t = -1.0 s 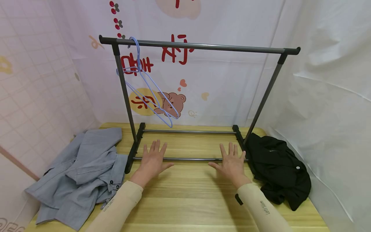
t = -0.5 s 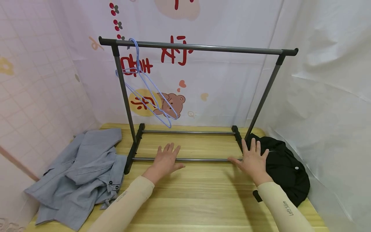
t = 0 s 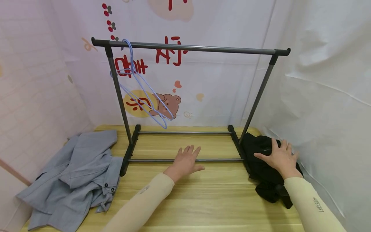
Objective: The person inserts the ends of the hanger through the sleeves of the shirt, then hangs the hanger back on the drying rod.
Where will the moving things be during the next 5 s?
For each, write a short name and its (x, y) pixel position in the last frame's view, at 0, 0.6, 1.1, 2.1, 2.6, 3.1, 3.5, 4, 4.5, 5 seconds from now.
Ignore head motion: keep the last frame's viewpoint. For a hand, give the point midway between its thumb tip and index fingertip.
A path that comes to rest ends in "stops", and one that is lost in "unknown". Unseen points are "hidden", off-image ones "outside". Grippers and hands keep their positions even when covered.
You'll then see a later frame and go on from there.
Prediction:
black shirt: (269, 168) (268, 165) (261, 163) (245, 157) (206, 151) (185, 157) (174, 160) (173, 161) (171, 162) (175, 161)
left hand: (203, 158) (246, 174) (256, 184) (229, 155) (189, 142) (166, 151) (148, 146) (152, 146) (151, 140) (162, 150)
right hand: (266, 146) (278, 156) unknown

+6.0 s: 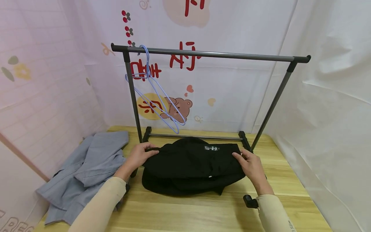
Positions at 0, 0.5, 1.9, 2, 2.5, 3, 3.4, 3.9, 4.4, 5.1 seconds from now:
black shirt: (191, 166) (189, 170) (190, 171) (190, 171) (190, 170) (189, 170) stops
light blue wire hanger: (156, 94) (156, 94) (156, 94) (156, 94) (156, 94) (156, 94) (156, 94) (156, 94) (158, 88) (181, 82)
left hand: (158, 154) (151, 158) (177, 161) stops
right hand: (235, 158) (230, 171) (220, 167) (220, 166) (212, 144) (196, 120) (179, 105) (168, 98) (173, 92) (202, 93)

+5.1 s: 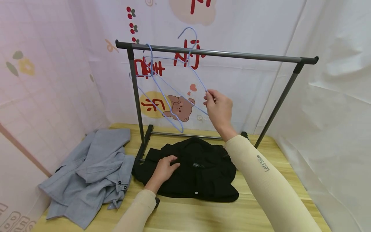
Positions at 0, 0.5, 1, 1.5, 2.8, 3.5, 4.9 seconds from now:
light blue wire hanger: (185, 81) (220, 107) (230, 144) (235, 158) (211, 161) (190, 165) (211, 167)
left hand: (179, 163) (179, 159) (179, 157) (178, 155) (181, 153) (188, 149) (184, 158)
right hand: (207, 92) (244, 122) (261, 151) (267, 164) (238, 159) (214, 163) (213, 153)

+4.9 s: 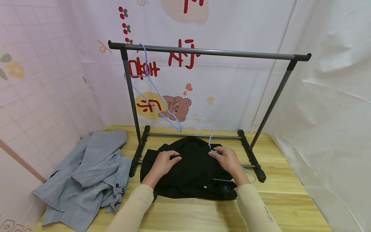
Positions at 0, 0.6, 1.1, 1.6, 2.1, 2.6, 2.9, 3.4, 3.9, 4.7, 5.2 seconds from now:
black shirt: (190, 169) (192, 168) (188, 168) (189, 168) (189, 168) (190, 168) (190, 169) (189, 165) (189, 166) (187, 161) (183, 166)
light blue wire hanger: (209, 166) (217, 165) (219, 168) (224, 168) (227, 169) (232, 168) (234, 167) (237, 165) (240, 165) (244, 165) (238, 166)
left hand: (181, 158) (170, 155) (161, 152) (158, 156) (151, 150) (150, 155) (137, 146) (136, 129) (127, 147) (125, 123) unknown
right hand: (210, 153) (218, 151) (220, 154) (227, 153) (231, 154) (237, 153) (239, 153) (244, 152) (249, 154) (254, 155) (247, 155)

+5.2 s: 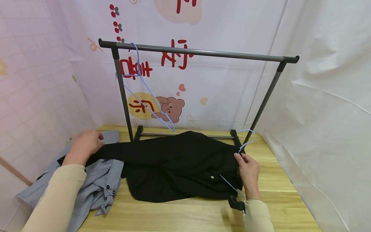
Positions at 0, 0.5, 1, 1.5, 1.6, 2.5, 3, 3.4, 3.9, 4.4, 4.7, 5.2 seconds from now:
black shirt: (176, 166) (175, 167) (178, 168) (182, 170) (182, 170) (184, 168) (183, 169) (179, 171) (179, 170) (178, 170) stops
light blue wire hanger: (231, 166) (228, 167) (227, 168) (221, 166) (221, 166) (220, 161) (206, 156) (199, 161) (195, 161) (186, 155) (181, 149) (181, 149)
right hand: (239, 154) (234, 155) (231, 155) (221, 154) (221, 154) (221, 147) (206, 145) (200, 149) (200, 150) (206, 149) (208, 153) (208, 155)

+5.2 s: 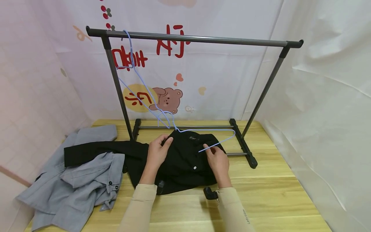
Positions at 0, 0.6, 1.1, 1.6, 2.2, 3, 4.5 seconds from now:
light blue wire hanger: (180, 142) (180, 145) (179, 149) (179, 150) (179, 151) (176, 153) (189, 152)
left hand: (172, 138) (173, 141) (173, 142) (175, 146) (178, 144) (174, 145) (171, 144)
right hand: (208, 147) (213, 152) (228, 147) (230, 145) (217, 144) (209, 147) (216, 147)

